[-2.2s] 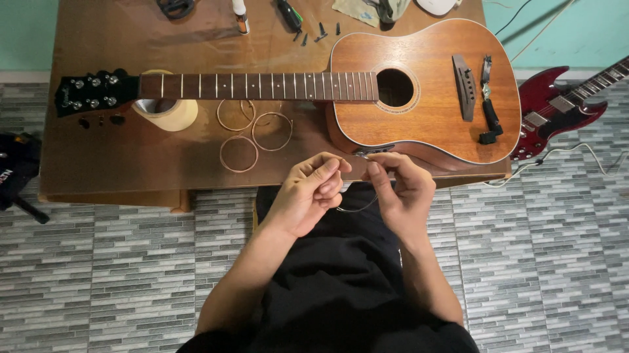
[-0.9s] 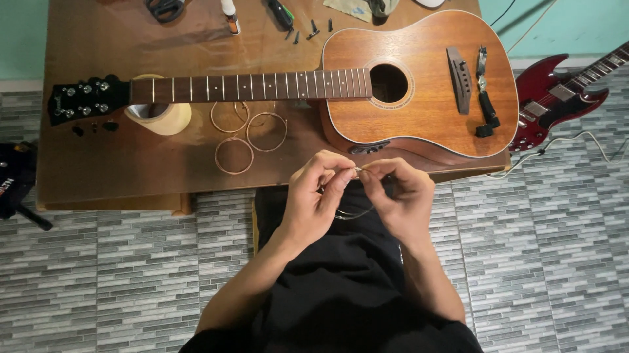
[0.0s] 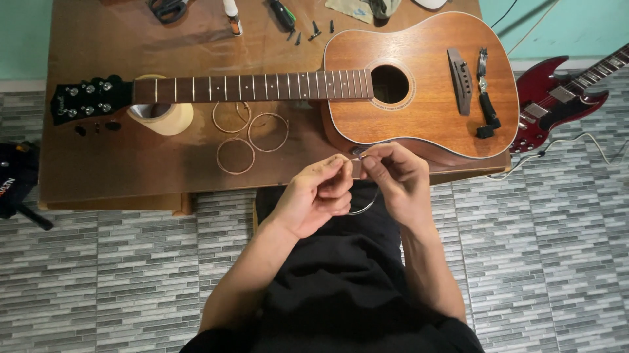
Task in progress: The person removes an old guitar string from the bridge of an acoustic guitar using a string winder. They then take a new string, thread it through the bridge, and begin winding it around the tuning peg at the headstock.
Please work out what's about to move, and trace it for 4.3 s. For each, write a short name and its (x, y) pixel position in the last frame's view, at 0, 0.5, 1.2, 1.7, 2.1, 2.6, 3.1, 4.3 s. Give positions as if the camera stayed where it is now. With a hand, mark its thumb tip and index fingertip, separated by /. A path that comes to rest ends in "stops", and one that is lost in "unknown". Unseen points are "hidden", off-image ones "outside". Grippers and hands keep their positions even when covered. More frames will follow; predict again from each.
coiled guitar string: (352, 186) (344, 175) (346, 173) (350, 180) (350, 183) (351, 182) (349, 184) (355, 181)
left hand: (342, 160)/(351, 175) (333, 155)/(342, 165) (330, 159)/(337, 173) (336, 164)/(343, 179) (335, 163)/(342, 177) (339, 165)/(345, 181) (340, 169)/(349, 184) (356, 173)/(360, 168)
right hand: (364, 157)/(362, 158) (358, 168)/(350, 170) (373, 163)/(374, 141) (369, 163)/(362, 156) (361, 171)/(354, 167) (363, 169)/(354, 170) (364, 163)/(360, 163) (363, 172)/(360, 174)

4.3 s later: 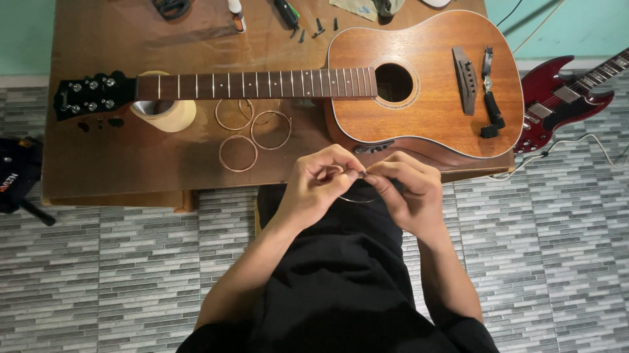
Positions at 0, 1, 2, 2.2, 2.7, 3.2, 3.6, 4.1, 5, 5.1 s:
coiled guitar string: (358, 180) (357, 180) (355, 194) (353, 193) (349, 186) (350, 187) (350, 187) (356, 184) (352, 180) (352, 180)
left hand: (359, 173)/(363, 168) (359, 164)/(357, 154) (356, 182)/(359, 174) (353, 175)/(359, 168) (347, 166)/(355, 159) (344, 162)/(351, 159) (353, 161)/(356, 160) (352, 165)/(355, 167) (352, 160)/(354, 149) (350, 158)/(351, 144)
right hand: (366, 172)/(363, 173) (366, 162)/(368, 164) (369, 180)/(367, 182) (366, 176)/(364, 175) (362, 179)/(365, 161) (365, 168)/(361, 167) (357, 172)/(357, 169) (371, 164)/(367, 170) (368, 161)/(365, 158) (366, 162)/(365, 158)

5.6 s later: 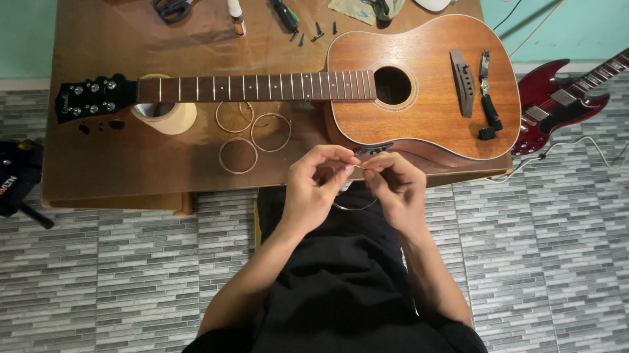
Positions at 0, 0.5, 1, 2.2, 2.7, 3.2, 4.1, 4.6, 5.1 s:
coiled guitar string: (354, 185) (356, 189) (351, 187) (295, 184) (230, 118) (220, 118) stops
thin steel guitar string: hidden hidden hidden hidden hidden hidden (254, 74) (267, 99) (268, 72)
left hand: (354, 166)/(353, 154) (350, 185)/(357, 182) (352, 174)/(348, 148) (265, 168)/(269, 158) (216, 184)/(224, 183) (164, 172)/(171, 170) (128, 65)/(131, 67) (88, 113)/(93, 108) (116, 162)/(113, 158)
right hand: (366, 168)/(364, 169) (370, 177)/(364, 179) (362, 171)/(361, 171) (307, 178)/(306, 178) (244, 121)/(243, 119) (298, 97)/(286, 71) (329, 80)/(324, 80) (484, 65)/(473, 55) (476, 18)/(470, 10)

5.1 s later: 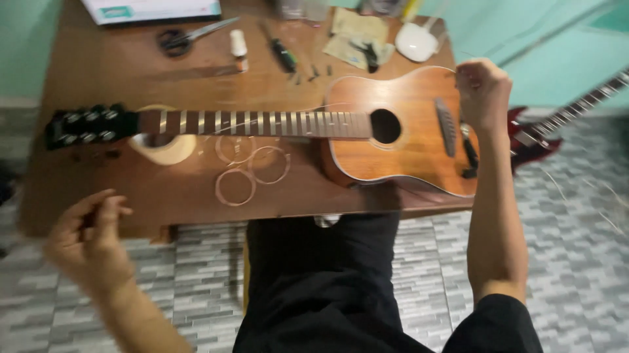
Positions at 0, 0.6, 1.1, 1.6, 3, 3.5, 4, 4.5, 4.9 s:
thin steel guitar string: (275, 116) (253, 168) (246, 206) (295, 174) (321, 207) (316, 207) (327, 210) (333, 207) (335, 209)
left hand: (115, 199)/(112, 194) (163, 218)/(167, 215) (112, 214)/(121, 222) (127, 242)/(131, 249) (212, 225)/(215, 230) (216, 224)/(219, 230) (224, 223)/(228, 228) (232, 224)/(237, 227) (232, 224)/(236, 226)
right hand: (458, 78)/(453, 72) (313, 69)/(310, 67) (314, 167)/(318, 129) (461, 112)/(459, 119) (462, 111)/(459, 115) (463, 115)/(458, 115) (465, 103)/(464, 105) (468, 100)/(465, 102) (480, 88)/(476, 89)

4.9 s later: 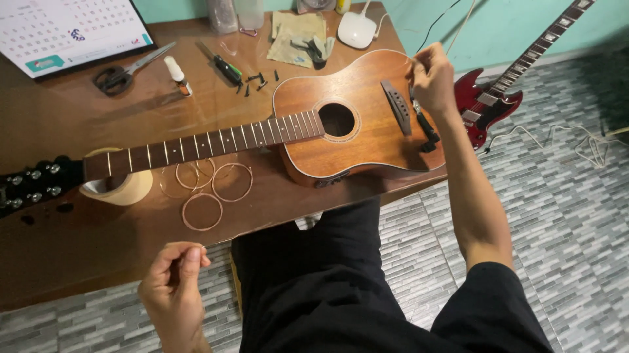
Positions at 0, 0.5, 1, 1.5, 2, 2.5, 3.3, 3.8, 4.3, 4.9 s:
thin steel guitar string: (300, 211) (274, 243) (297, 251) (296, 249) (298, 240) (291, 238) (296, 249) (292, 234) (298, 234) (288, 238)
left hand: (195, 251)/(200, 252) (145, 274)/(149, 281) (294, 258)/(292, 260) (287, 257)/(284, 247) (289, 249)/(289, 247) (287, 244)/(290, 240) (289, 253)/(290, 252) (281, 239)/(281, 239) (287, 241)/(286, 240) (288, 248)/(282, 238)
right hand: (417, 61)/(413, 63) (397, 241)/(387, 241) (303, 280)/(300, 254) (304, 251)/(308, 255) (308, 241)/(307, 229) (294, 243)/(294, 238) (297, 250)/(304, 251) (304, 247)/(302, 245) (303, 241)/(315, 227) (296, 240)/(293, 238)

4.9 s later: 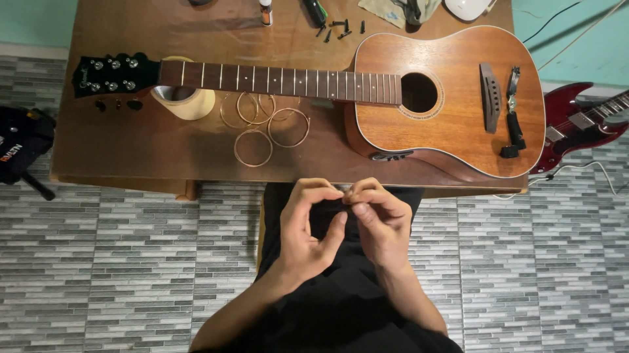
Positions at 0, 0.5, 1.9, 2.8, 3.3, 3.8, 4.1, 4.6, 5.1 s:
thin steel guitar string: (347, 199) (353, 201) (350, 207) (355, 208) (359, 207) (359, 213) (369, 224) (366, 219) (367, 226)
left hand: (347, 209)/(344, 197) (349, 203)/(349, 199) (334, 206)/(339, 206) (348, 210)/(355, 213) (346, 210)/(351, 213) (353, 231)/(353, 211) (364, 219)/(365, 215) (360, 217)/(360, 219) (361, 227)/(361, 227)
right hand: (352, 204)/(350, 201) (355, 205)/(359, 192) (365, 205)/(360, 207) (356, 212)/(353, 210) (360, 215)/(354, 212) (363, 218)/(362, 211) (376, 217)/(373, 210) (373, 217)/(369, 215) (374, 224)/(372, 222)

